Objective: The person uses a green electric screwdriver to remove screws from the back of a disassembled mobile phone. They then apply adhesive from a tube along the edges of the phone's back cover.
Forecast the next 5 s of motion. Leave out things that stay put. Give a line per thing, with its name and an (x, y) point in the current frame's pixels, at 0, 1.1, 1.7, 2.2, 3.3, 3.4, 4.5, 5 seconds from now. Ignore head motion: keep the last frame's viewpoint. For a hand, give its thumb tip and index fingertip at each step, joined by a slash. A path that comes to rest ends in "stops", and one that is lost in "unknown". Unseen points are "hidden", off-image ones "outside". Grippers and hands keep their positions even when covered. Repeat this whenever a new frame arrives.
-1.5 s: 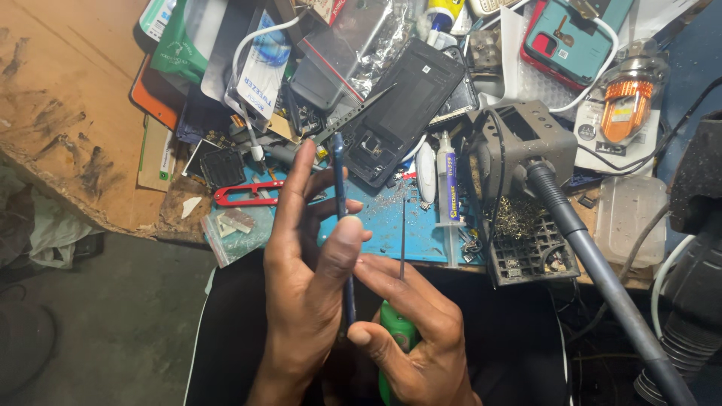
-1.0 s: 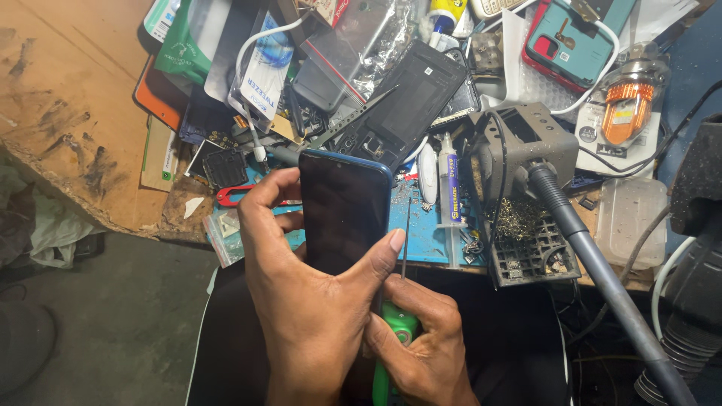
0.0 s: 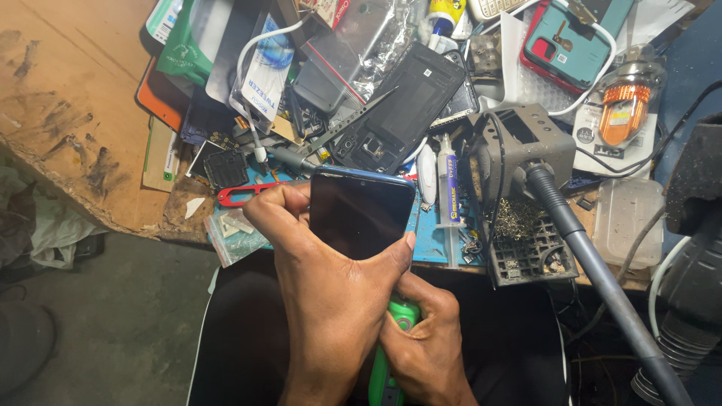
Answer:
blue disassembled smartphone: (359, 235) (378, 257) (370, 280) (360, 249) (368, 253) (368, 253) (352, 264) (351, 255)
green electric screwdriver: (394, 347) (400, 338) (400, 340) (406, 324) (408, 335) (407, 337) (397, 338) (400, 357)
left hand: (407, 233)/(309, 198) (436, 262)/(331, 209) (436, 292)/(320, 244) (409, 250)/(310, 195) (356, 206)/(325, 172) (358, 207)/(318, 173) (322, 207)/(291, 164) (331, 211)/(295, 165)
right hand: (368, 305)/(363, 295) (383, 298)/(385, 292) (380, 299)/(383, 285) (394, 300)/(399, 270) (372, 303)/(374, 283) (371, 303)/(371, 282) (343, 306)/(362, 263) (350, 317)/(353, 254)

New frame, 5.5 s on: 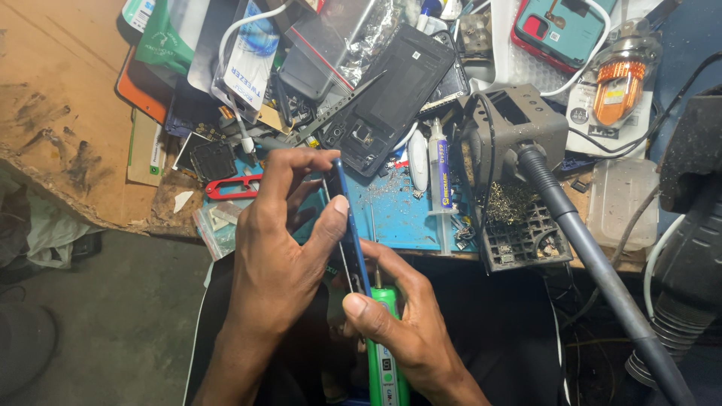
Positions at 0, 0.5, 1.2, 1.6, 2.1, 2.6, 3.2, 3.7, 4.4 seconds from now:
blue disassembled smartphone: (351, 239) (354, 237) (294, 177) (274, 184) (313, 209) (333, 212) (341, 220) (367, 212) (363, 211)
left hand: (346, 197)/(324, 158) (361, 213)/(333, 159) (283, 150)/(236, 109) (225, 148)/(221, 106) (288, 179)/(273, 107) (311, 204)/(306, 111) (338, 227)/(314, 107) (335, 191)/(303, 120) (308, 166)/(285, 141)
right hand: (354, 303)/(350, 247) (354, 299)/(338, 252) (377, 290)/(374, 229) (391, 282)/(387, 225) (367, 327)/(361, 242) (336, 312)/(372, 227) (361, 318)/(375, 235) (413, 298)/(364, 259) (435, 290)/(354, 276)

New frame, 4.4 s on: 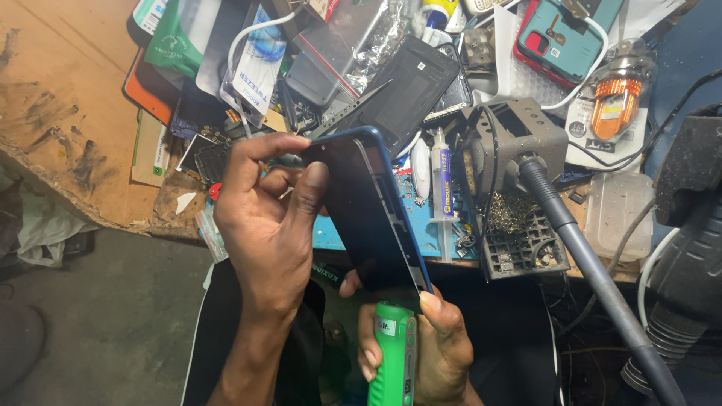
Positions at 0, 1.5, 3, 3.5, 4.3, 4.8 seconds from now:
blue disassembled smartphone: (370, 214) (366, 238) (289, 265) (313, 306) (290, 280) (219, 257)
green electric screwdriver: (393, 356) (384, 354) (394, 353) (402, 354) (388, 335) (384, 252)
left hand: (319, 168)/(295, 143) (305, 170)/(314, 156) (247, 238)/(324, 164) (310, 291)/(398, 219) (258, 240)/(354, 190) (161, 217)/(206, 150)
right hand: (440, 295)/(357, 279) (391, 287)/(360, 266) (391, 282)/(381, 245) (402, 273)/(375, 283) (389, 290)/(364, 254) (383, 272)/(392, 202)

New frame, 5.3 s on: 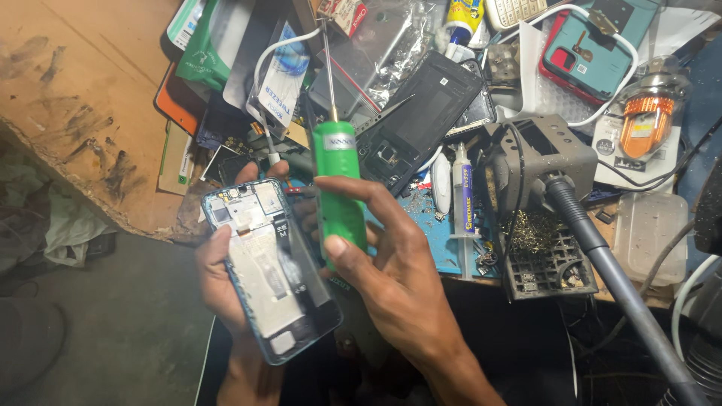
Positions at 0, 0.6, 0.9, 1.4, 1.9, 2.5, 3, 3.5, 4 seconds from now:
blue disassembled smartphone: (272, 271) (262, 266) (259, 278) (263, 282) (270, 279) (272, 267) (283, 261) (344, 243) (379, 230)
green electric screwdriver: (341, 197) (293, 154) (198, 115) (207, 89) (229, 79) (255, 114) (271, 125) stops
left hand: (222, 230)/(255, 169) (198, 237)/(217, 180) (209, 236)/(244, 213) (215, 245)/(255, 206) (233, 252)/(249, 229) (222, 229)/(256, 199) (238, 222)/(241, 169) (328, 177)/(287, 149) (333, 177)/(333, 165)
right hand: (322, 241)/(318, 188) (269, 218)/(272, 159) (167, 192)/(173, 129) (182, 159)/(185, 100) (195, 136)/(200, 91) (247, 164)/(244, 96) (329, 170)/(332, 137) (341, 301)/(352, 240) (418, 258)/(411, 238)

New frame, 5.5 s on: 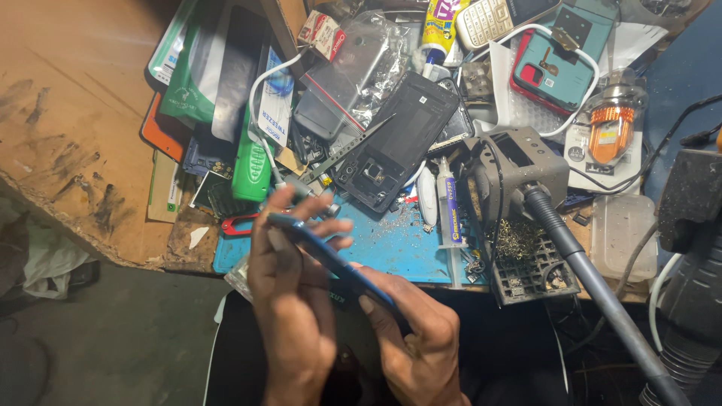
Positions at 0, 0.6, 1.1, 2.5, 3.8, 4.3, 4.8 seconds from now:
blue disassembled smartphone: (338, 268) (292, 275) (319, 265) (333, 274) (343, 259) (341, 243) (335, 249)
left hand: (276, 240)/(288, 202) (210, 227)/(260, 165) (237, 229)/(287, 185) (260, 237)/(312, 214) (295, 227)/(343, 208) (276, 217)/(330, 185) (235, 217)/(295, 184)
right hand: (365, 299)/(358, 272) (383, 316)/(382, 255) (404, 283)/(366, 282) (381, 296)/(364, 288) (396, 285)/(393, 260) (401, 287)/(412, 242) (396, 277)/(405, 239)

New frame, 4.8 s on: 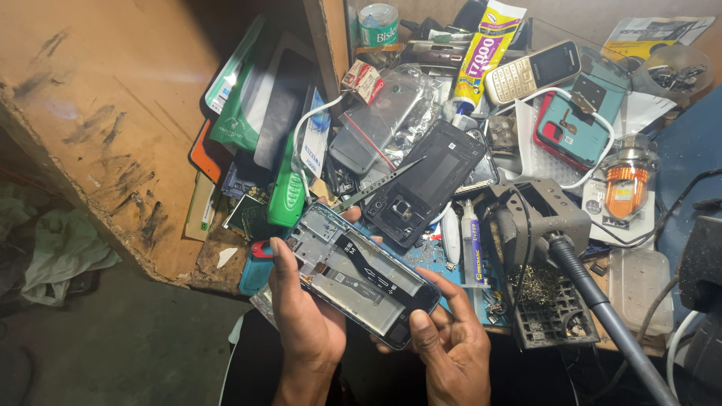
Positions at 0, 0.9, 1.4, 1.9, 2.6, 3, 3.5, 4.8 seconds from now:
blue disassembled smartphone: (359, 276) (364, 288) (378, 322) (382, 316) (376, 294) (374, 283) (378, 281) (399, 282)
left hand: (273, 240)/(326, 212) (280, 258)/(311, 249) (270, 264)/(287, 260) (311, 276)/(301, 264) (325, 277)/(312, 255) (326, 274)/(314, 253) (341, 265)/(328, 244) (480, 89)/(457, 80)
right hand: (415, 308)/(420, 271) (421, 308)/(406, 291) (451, 308)/(440, 286) (445, 306)/(440, 284) (382, 323)/(420, 264) (394, 316)/(420, 261) (396, 314)/(401, 284) (399, 311)/(400, 292)

